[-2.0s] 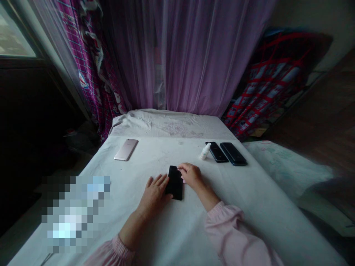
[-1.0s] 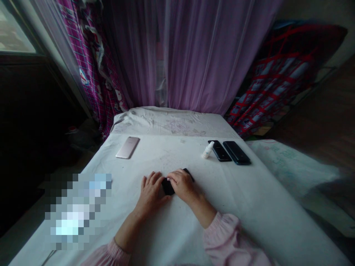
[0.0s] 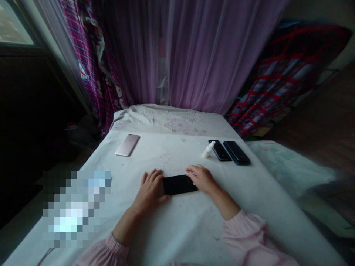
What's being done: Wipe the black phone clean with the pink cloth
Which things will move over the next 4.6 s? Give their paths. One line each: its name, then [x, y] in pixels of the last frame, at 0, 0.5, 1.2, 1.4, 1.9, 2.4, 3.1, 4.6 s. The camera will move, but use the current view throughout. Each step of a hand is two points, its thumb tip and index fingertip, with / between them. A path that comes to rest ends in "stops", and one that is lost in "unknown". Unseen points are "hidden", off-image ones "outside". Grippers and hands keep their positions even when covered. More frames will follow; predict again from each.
small pink cloth: [191, 174] [197, 180] [199, 183] [199, 179] [190, 180] [187, 170] [195, 187] [190, 175]
left hand: [165, 195]/[165, 177] [168, 196]/[167, 177] [172, 196]/[167, 177] [178, 198]/[168, 181] [180, 202]/[173, 190] [178, 175]/[178, 166] [173, 191]/[171, 178] [173, 199]/[165, 171]
right hand: [187, 174]/[183, 173] [195, 179]/[192, 176] [196, 180]/[194, 178] [198, 180]/[195, 178] [191, 179]/[186, 177] [184, 169]/[181, 166] [192, 186]/[188, 184] [190, 176]/[183, 174]

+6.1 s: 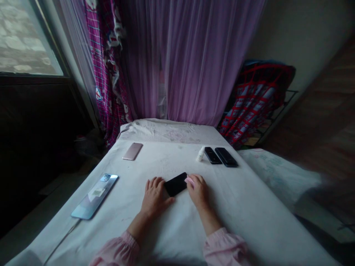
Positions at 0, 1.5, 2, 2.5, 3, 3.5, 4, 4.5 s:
small pink cloth: [190, 180] [191, 180] [185, 180] [170, 183] [171, 182] [183, 177] [187, 180] [185, 185]
right hand: [189, 180]/[186, 176] [190, 178]/[189, 180] [187, 180]/[183, 180] [171, 184]/[167, 186] [172, 181]/[169, 182] [183, 178]/[180, 179] [187, 181]/[184, 181] [185, 186]/[181, 186]

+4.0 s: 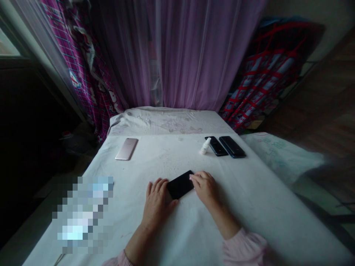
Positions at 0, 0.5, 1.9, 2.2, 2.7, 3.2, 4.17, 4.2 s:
black smartphone: [181, 185] [181, 184] [182, 186] [177, 187] [185, 185] [182, 183] [185, 194] [185, 194]
small pink cloth: [192, 177] [190, 184] [173, 180] [183, 178] [198, 175] [201, 184] [182, 178] [183, 179]
left hand: [173, 199]/[170, 182] [173, 199]/[170, 182] [172, 195]/[170, 178] [174, 195]/[171, 179] [174, 196]/[170, 179] [176, 195]/[168, 182] [182, 199]/[176, 172] [182, 199]/[176, 172]
right hand: [192, 179]/[188, 179] [190, 185]/[185, 185] [175, 178]/[173, 180] [175, 177]/[175, 179] [198, 174]/[195, 176] [202, 185]/[197, 184] [181, 179]/[176, 179] [182, 180]/[178, 180]

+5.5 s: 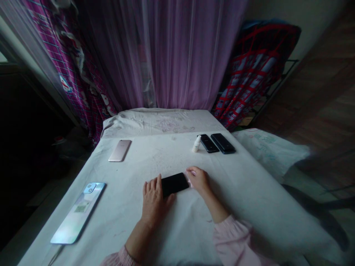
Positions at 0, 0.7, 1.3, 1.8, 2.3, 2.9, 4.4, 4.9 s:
black smartphone: [174, 184] [172, 184] [173, 180] [174, 180] [174, 180] [179, 178] stops
small pink cloth: [190, 178] [197, 183] [175, 176] [179, 172] [185, 170] [184, 171] [187, 178] [187, 178]
left hand: [170, 192]/[161, 173] [168, 195]/[159, 176] [169, 192]/[164, 176] [168, 192]/[164, 176] [167, 192]/[162, 176] [179, 189]/[172, 170] stops
right hand: [186, 172]/[184, 173] [192, 181]/[189, 182] [176, 175]/[171, 176] [180, 171]/[176, 172] [185, 169]/[181, 169] [185, 171]/[180, 170] [191, 178]/[184, 176] [191, 177]/[184, 175]

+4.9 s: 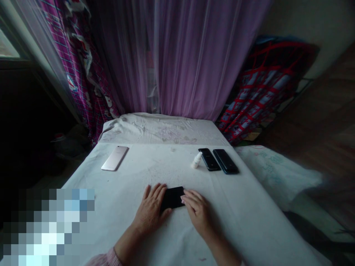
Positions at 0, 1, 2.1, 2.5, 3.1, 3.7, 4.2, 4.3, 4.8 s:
black smartphone: [175, 197] [171, 196] [171, 194] [171, 193] [170, 193] [171, 193] [167, 194] [170, 193] [172, 194]
small pink cloth: [183, 199] [184, 188] [181, 196] [179, 187] [175, 189] [180, 188] [169, 188] [177, 187] [161, 188]
left hand: [171, 209]/[168, 188] [159, 208]/[158, 187] [160, 204]/[158, 184] [161, 202]/[160, 183] [161, 203]/[160, 183] stops
right hand: [187, 199]/[180, 195] [186, 188]/[180, 186] [183, 195]/[177, 193] [180, 188]/[175, 186] [176, 189]/[171, 187] [180, 190]/[175, 188] [170, 187]/[165, 184] [175, 187]/[171, 184] [161, 186]/[157, 189]

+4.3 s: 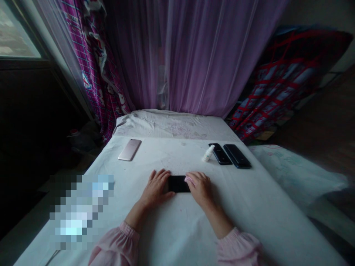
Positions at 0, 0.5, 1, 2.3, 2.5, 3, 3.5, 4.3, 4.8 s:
small pink cloth: [188, 179] [173, 179] [172, 182] [182, 189] [195, 189] [194, 178] [198, 189] [192, 181] [193, 180]
right hand: [187, 178]/[183, 176] [173, 177]/[169, 179] [173, 181]/[170, 183] [182, 190]/[179, 190] [194, 189]/[191, 190] [194, 177]/[192, 179] [197, 189]/[195, 190] [190, 180]/[189, 182] [191, 179]/[189, 180]

